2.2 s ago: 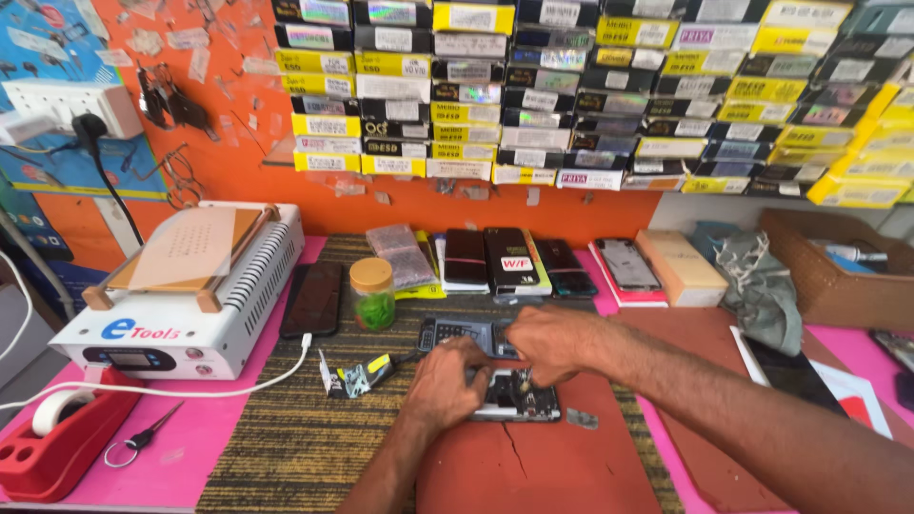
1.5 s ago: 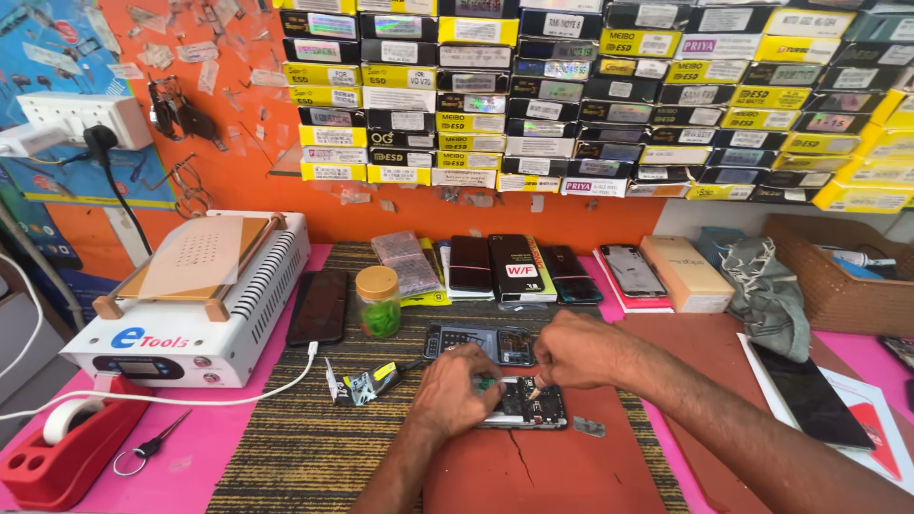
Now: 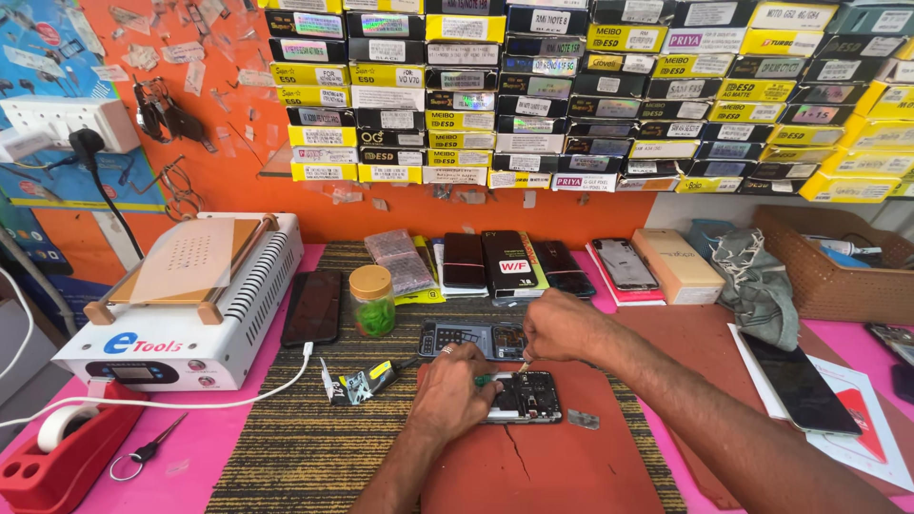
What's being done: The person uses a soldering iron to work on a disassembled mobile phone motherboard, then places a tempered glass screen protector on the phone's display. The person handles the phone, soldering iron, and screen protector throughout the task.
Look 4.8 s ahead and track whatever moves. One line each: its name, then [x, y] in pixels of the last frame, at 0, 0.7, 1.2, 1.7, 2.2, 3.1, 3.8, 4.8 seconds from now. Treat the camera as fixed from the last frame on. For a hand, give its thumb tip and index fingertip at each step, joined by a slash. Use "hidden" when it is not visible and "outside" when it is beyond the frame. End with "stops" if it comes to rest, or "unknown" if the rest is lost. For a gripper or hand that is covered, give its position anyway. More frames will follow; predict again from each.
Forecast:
silver precision screwdriver: [526, 363] [523, 362] [521, 362] [524, 363] [520, 360] [535, 388] [533, 397] [532, 397]
left hand: [494, 390]/[490, 374] [485, 383]/[489, 371] [484, 381]/[487, 372] [481, 383]/[489, 370] [490, 385]/[500, 371] [459, 336]/[469, 329] [482, 366]/[477, 367] [484, 368]/[493, 365]
right hand: [528, 359]/[539, 347] [527, 352]/[527, 348] [510, 349]/[530, 336] [525, 345]/[535, 335] [524, 357]/[532, 343] [539, 383]/[546, 374] [538, 394]/[545, 379] [542, 394]/[534, 385]

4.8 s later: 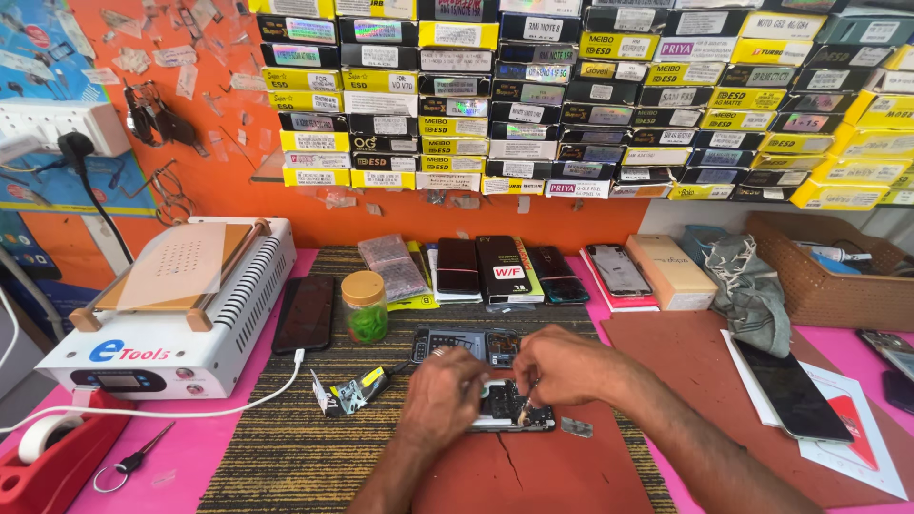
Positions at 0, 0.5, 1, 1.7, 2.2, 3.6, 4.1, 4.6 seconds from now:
silver precision screwdriver: [527, 404] [531, 377] [532, 378] [533, 381] [525, 377] [535, 384] [534, 375] [530, 379]
left hand: [478, 375]/[488, 371] [522, 403]/[522, 393] [524, 407]/[524, 390] [523, 409]/[523, 395] [496, 392]/[507, 382] [501, 415]/[515, 409] stops
right hand: [536, 401]/[529, 392] [531, 377]/[545, 333] [528, 380]/[539, 337] [529, 386]/[537, 343] [517, 404]/[538, 353] [531, 392]/[550, 337] [523, 384]/[540, 332] [517, 398]/[540, 340]

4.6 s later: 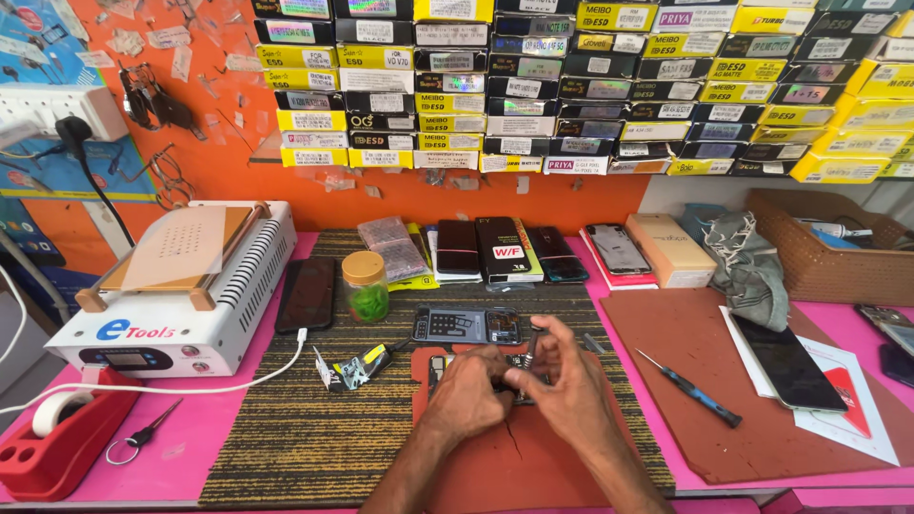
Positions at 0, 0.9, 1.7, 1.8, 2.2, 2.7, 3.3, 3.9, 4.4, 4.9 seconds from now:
silver precision screwdriver: [527, 357] [582, 361] [568, 367] [564, 366] [565, 368] [551, 362] [562, 360] [558, 359] stops
left hand: [502, 396]/[513, 382] [512, 379]/[498, 384] [446, 315]/[453, 312] [444, 321]/[453, 318] [496, 359]/[500, 349] [527, 411]/[515, 359] [528, 411]/[512, 362] [528, 412]/[511, 364] [527, 411]/[511, 359] [535, 403]/[531, 392]
right hand: [515, 376]/[537, 318] [571, 369]/[614, 329] [565, 380]/[585, 334] [557, 384]/[579, 338] [552, 380]/[580, 335] [533, 377]/[554, 328] [551, 365]/[577, 317] [550, 370]/[567, 320] [545, 371]/[570, 319] [558, 364]/[577, 316]

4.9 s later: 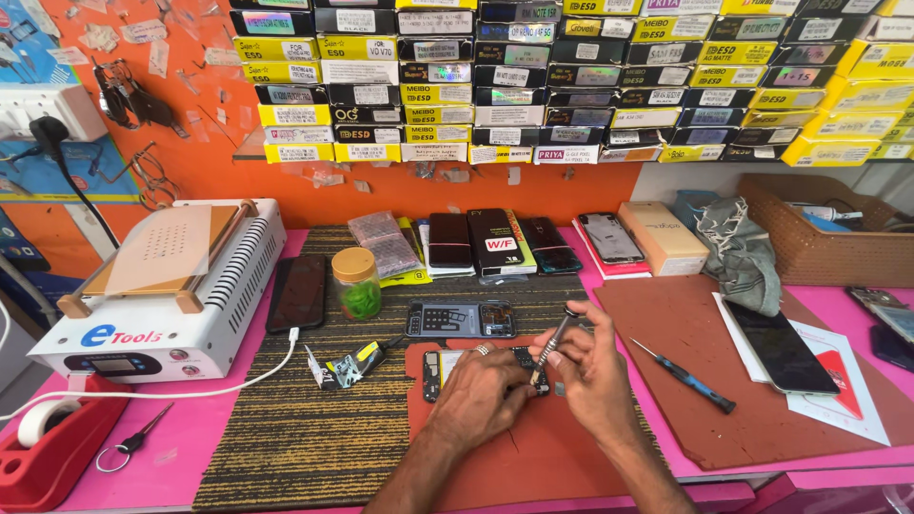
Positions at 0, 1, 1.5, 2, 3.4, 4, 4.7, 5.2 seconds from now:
silver precision screwdriver: [550, 346] [551, 351] [547, 345] [560, 341] [554, 343] [551, 331] stops
left hand: [530, 395]/[526, 384] [508, 369]/[509, 369] [436, 323]/[448, 318] [490, 362]/[495, 354] [495, 370]/[497, 361] [512, 384]/[511, 363] [507, 372]/[501, 367] [500, 365]/[496, 362]
right hand: [553, 355]/[570, 307] [543, 361]/[559, 311] [541, 354]/[546, 312] [554, 345]/[571, 301] [543, 352]/[565, 300] [550, 341]/[573, 293] [554, 332]/[585, 290] [555, 335]/[575, 292]

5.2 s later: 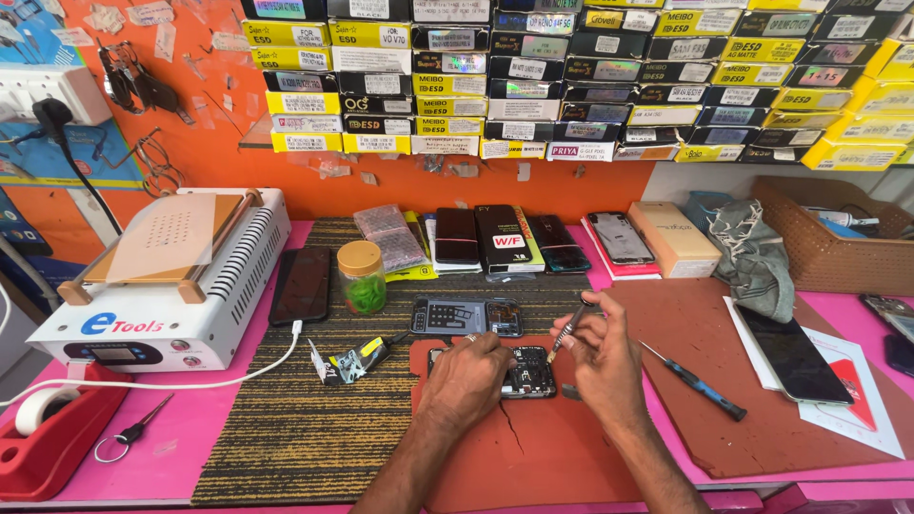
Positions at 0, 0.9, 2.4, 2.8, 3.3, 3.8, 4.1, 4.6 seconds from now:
silver precision screwdriver: [567, 330] [558, 329] [562, 329] [559, 329] [557, 329] [563, 328] [545, 323] [565, 316]
left hand: [509, 365]/[504, 362] [459, 325]/[463, 318] [499, 362]/[503, 352] [499, 367]/[503, 356] [499, 363]/[502, 354] [507, 362]/[506, 352] [519, 367]/[513, 359] [512, 368]/[504, 364]
right hand: [565, 337]/[587, 293] [548, 337]/[563, 293] [562, 335]/[578, 294] [552, 335]/[565, 293] [554, 334]/[566, 292] [567, 331]/[579, 288] [539, 332]/[568, 286] [562, 320]/[586, 278]

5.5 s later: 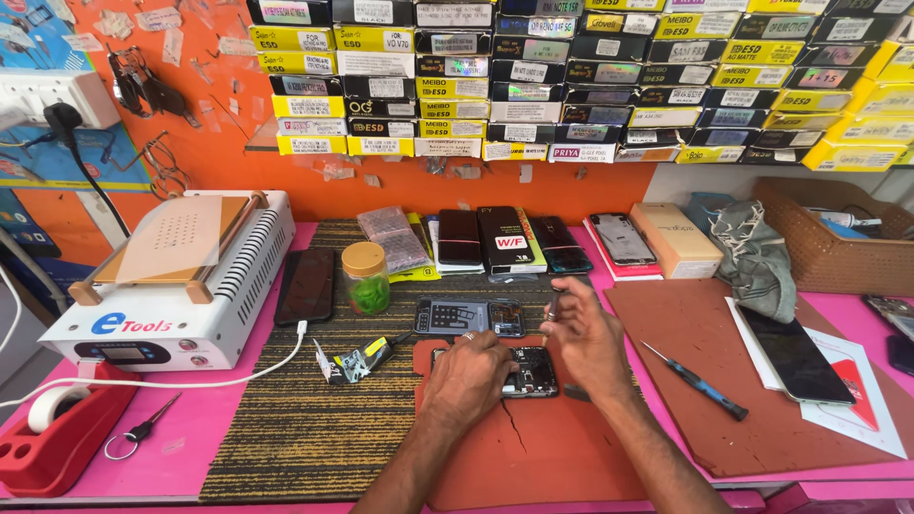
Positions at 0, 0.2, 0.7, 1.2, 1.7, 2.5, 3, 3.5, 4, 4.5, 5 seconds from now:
left hand: [514, 366]/[504, 364] [502, 347]/[496, 349] [452, 321]/[468, 311] [502, 354]/[502, 350] [501, 352]/[501, 350] [507, 349]/[497, 349] [506, 350]/[494, 349] [449, 318]/[464, 311] [504, 351]/[509, 338] [507, 348]/[524, 342] [504, 347]/[524, 340]
right hand: [544, 324]/[557, 279] [547, 325]/[564, 279] [550, 316]/[551, 274] [545, 315]/[566, 274] [542, 317]/[566, 271] [551, 309]/[579, 270] [548, 315]/[563, 275] [534, 314]/[543, 272] [534, 318]/[556, 275] [525, 320]/[546, 278] [535, 319]/[553, 276]

